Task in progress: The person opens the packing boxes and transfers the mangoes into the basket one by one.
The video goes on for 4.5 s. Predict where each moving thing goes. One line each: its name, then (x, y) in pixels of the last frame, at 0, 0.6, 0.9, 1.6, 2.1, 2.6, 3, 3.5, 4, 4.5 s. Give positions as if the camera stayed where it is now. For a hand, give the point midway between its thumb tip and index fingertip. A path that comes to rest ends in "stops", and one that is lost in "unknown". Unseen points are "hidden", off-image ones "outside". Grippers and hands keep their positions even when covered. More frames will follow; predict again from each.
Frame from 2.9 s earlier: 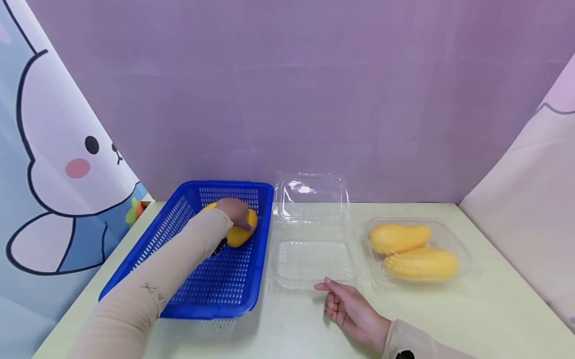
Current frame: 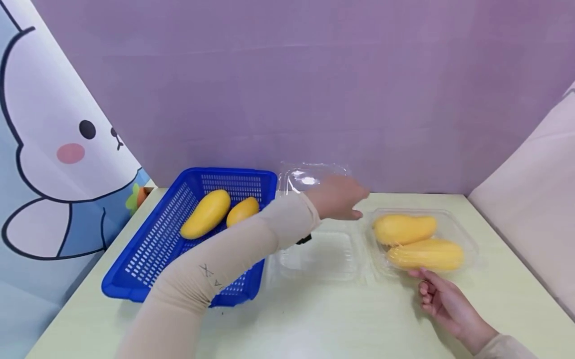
clear plastic clamshell box: (420, 243) (420, 241) (420, 241) (419, 241) (420, 242) (421, 239) (423, 235) (422, 232) (420, 229) (417, 223)

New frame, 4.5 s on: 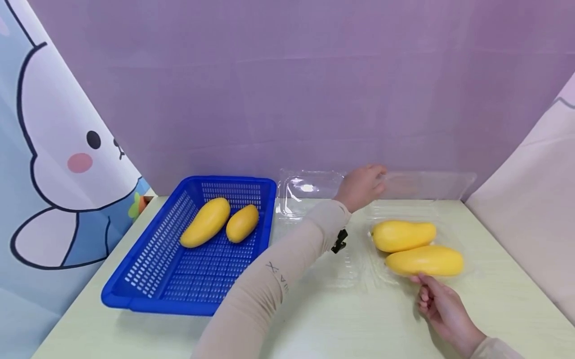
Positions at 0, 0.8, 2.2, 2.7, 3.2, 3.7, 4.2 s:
left hand: (385, 178) (369, 183) (371, 199) (373, 189) (391, 189) (410, 207) (406, 224)

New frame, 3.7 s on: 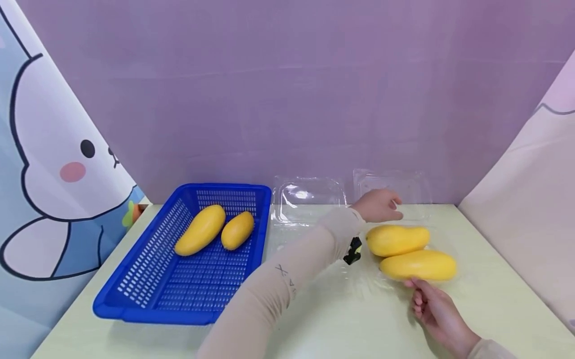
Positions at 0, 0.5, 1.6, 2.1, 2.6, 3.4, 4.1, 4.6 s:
yellow mango: (397, 239) (397, 239) (401, 240) (403, 240) (405, 238) (399, 223) (375, 225) (350, 222)
left hand: (402, 211) (398, 228) (393, 242) (397, 242) (400, 239) (390, 223) (362, 225) (337, 223)

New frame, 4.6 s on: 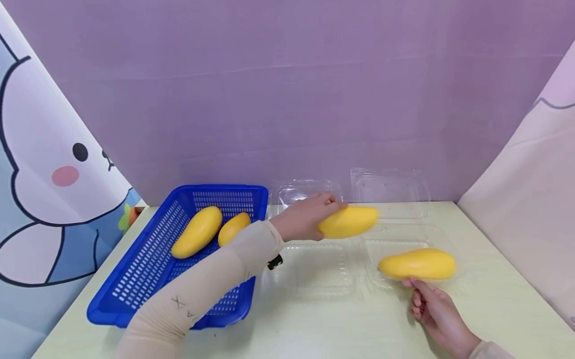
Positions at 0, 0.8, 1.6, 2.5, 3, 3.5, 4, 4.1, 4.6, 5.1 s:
yellow mango: (348, 222) (291, 221) (247, 216) (216, 245) (214, 255) (211, 257) stops
left hand: (334, 223) (280, 224) (237, 222) (205, 248) (205, 257) (201, 259) (198, 259) (197, 259) (198, 257) (203, 245)

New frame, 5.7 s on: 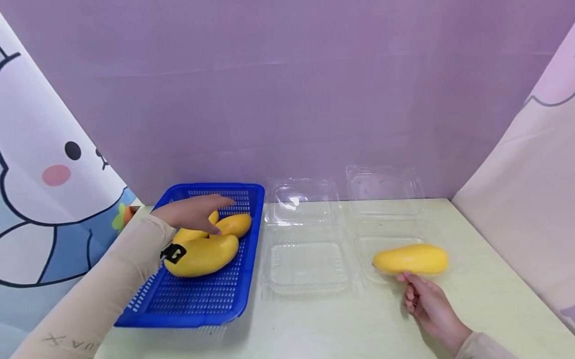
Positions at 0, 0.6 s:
left hand: (228, 220) (271, 213)

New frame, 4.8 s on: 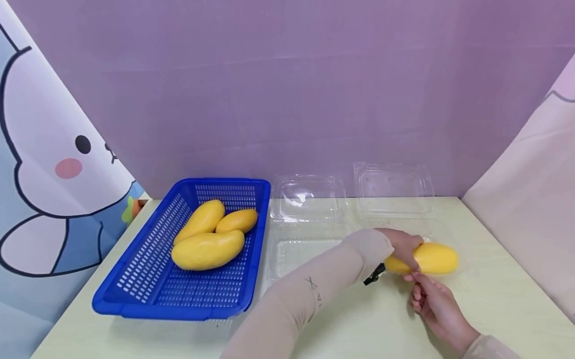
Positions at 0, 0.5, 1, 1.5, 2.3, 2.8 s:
yellow mango: (421, 259) (423, 258) (422, 259) (420, 256) (416, 241) (401, 230)
left hand: (422, 259) (423, 261) (421, 261) (415, 261) (406, 245) (388, 234)

